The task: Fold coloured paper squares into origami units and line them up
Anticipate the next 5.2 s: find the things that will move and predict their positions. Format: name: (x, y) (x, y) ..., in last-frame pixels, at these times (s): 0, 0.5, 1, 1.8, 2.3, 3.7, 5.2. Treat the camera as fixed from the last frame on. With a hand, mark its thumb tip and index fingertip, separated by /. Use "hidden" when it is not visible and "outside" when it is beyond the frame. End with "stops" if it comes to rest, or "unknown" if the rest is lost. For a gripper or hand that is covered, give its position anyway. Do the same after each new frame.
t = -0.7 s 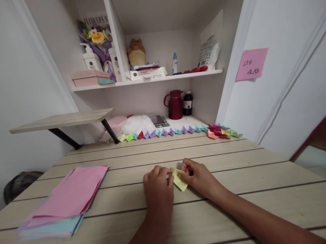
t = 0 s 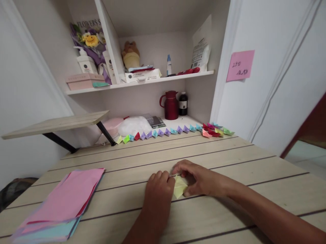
yellow origami paper: (179, 187) (182, 192) (180, 194) (181, 197) (180, 197) (182, 193) (175, 168)
left hand: (168, 182)/(172, 186) (177, 198)/(181, 194) (178, 202)/(182, 196) (174, 191)/(174, 195) (174, 193)/(170, 195) (176, 188)/(176, 191) (170, 175)/(171, 171)
right hand: (187, 196)/(175, 177) (186, 184)/(178, 179) (190, 200)/(182, 193) (183, 190)/(185, 191) (184, 190)/(179, 181) (180, 183)/(179, 182) (175, 172)/(183, 173)

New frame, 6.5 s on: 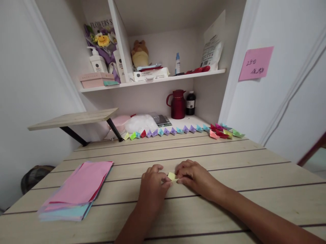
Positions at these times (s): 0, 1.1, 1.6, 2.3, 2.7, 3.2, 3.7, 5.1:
yellow origami paper: (172, 177) (172, 178) (170, 179) (169, 180) (168, 177) (173, 164) (176, 167) (176, 170)
left hand: (170, 184)/(172, 185) (168, 177)/(166, 176) (166, 177)/(164, 177) (166, 190)/(166, 190) (157, 183)/(171, 184) (173, 178)/(170, 165) (173, 170)/(172, 171) (173, 169)/(173, 175)
right hand: (178, 180)/(178, 183) (174, 174)/(178, 174) (175, 181)/(169, 182) (176, 180)/(169, 182) (172, 184)/(169, 181) (174, 168)/(176, 174) (172, 171)/(179, 179) (180, 165)/(175, 165)

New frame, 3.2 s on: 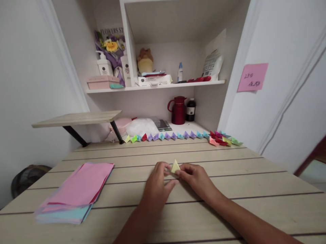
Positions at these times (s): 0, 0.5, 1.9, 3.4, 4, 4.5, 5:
yellow origami paper: (175, 167) (179, 170) (179, 174) (183, 178) (182, 185) (178, 182) (178, 180)
left hand: (175, 182)/(173, 169) (176, 173)/(174, 174) (176, 172)/(176, 179) (180, 174)/(181, 176) (176, 173)/(180, 178) (175, 171)/(176, 175) (175, 172)/(177, 175)
right hand: (176, 171)/(178, 178) (176, 174)/(182, 182) (184, 169)/(178, 169) (181, 176)/(179, 177) (187, 179)/(180, 185) (182, 179)/(176, 171) (178, 182)/(186, 186)

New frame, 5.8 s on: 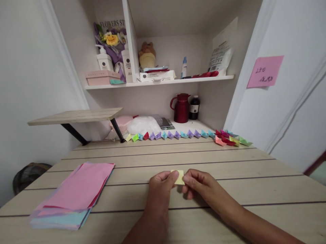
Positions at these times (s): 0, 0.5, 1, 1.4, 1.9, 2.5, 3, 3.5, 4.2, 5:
yellow origami paper: (179, 177) (182, 179) (182, 180) (181, 177) (191, 179) (185, 181) (183, 177) (185, 179) (184, 181) (184, 182)
left hand: (177, 171)/(179, 178) (181, 170)/(181, 190) (181, 173)/(185, 189) (182, 172)/(184, 182) (189, 177)/(183, 169) (185, 179)/(185, 185) (181, 175)/(181, 175) (182, 177)/(181, 179) (181, 188)/(183, 178) (179, 179)/(180, 180)
right hand: (183, 177)/(186, 188) (182, 184)/(180, 200) (183, 185)/(186, 205) (184, 177)/(185, 187) (190, 178)/(193, 190) (187, 177)/(189, 184) (186, 174)/(191, 183) (189, 177)/(187, 172) (188, 182)/(187, 183) (188, 180)/(190, 184)

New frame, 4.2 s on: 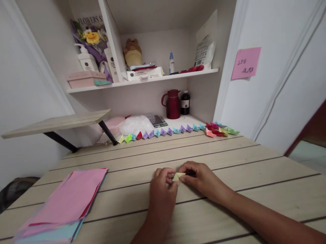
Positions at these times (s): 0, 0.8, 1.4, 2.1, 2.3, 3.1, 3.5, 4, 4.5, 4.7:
yellow origami paper: (178, 177) (178, 178) (178, 176) (182, 177) (181, 177) (180, 178) (180, 178) (180, 181) (181, 183) (182, 184)
left hand: (175, 184)/(176, 174) (173, 176)/(174, 176) (172, 178)/(175, 181) (175, 181)/(178, 183) (175, 179)/(178, 184) (172, 181)/(176, 182) (174, 179)/(179, 178) (172, 179)/(175, 181) (172, 181)/(175, 181) (172, 182)/(176, 182)
right hand: (181, 177)/(180, 179) (181, 176)/(183, 179) (182, 178)/(177, 172) (185, 181)/(176, 175) (184, 180)/(179, 178) (184, 178)/(183, 179) (184, 178)/(183, 180) (184, 180)/(183, 183) (188, 181)/(183, 182) (189, 182)/(180, 181)

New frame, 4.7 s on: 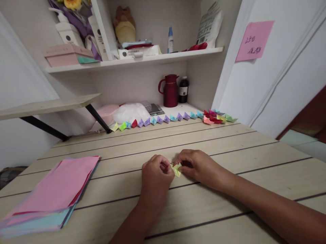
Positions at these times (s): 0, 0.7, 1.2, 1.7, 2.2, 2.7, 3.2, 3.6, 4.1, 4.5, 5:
yellow origami paper: (176, 169) (177, 166) (177, 169) (179, 170) (175, 169) (175, 173) (178, 174) (173, 168) (176, 163) (172, 159) (173, 159)
left hand: (166, 168)/(170, 168) (167, 170)/(171, 170) (168, 171)/(171, 171) (168, 171)/(173, 170) (165, 179)/(176, 167) (175, 179)/(174, 173) (175, 180)/(176, 176) (170, 174)/(169, 173) (169, 168)/(167, 170) (169, 164)/(162, 166) (171, 163)/(165, 166)
right hand: (184, 168)/(175, 167) (183, 169)/(174, 167) (185, 168)/(175, 168) (185, 166)/(177, 168) (180, 166)/(177, 168) (178, 169)/(176, 171) (185, 169)/(176, 172) (183, 166)/(176, 167) (181, 158)/(178, 157) (178, 162)/(175, 148) (177, 166)/(177, 162)

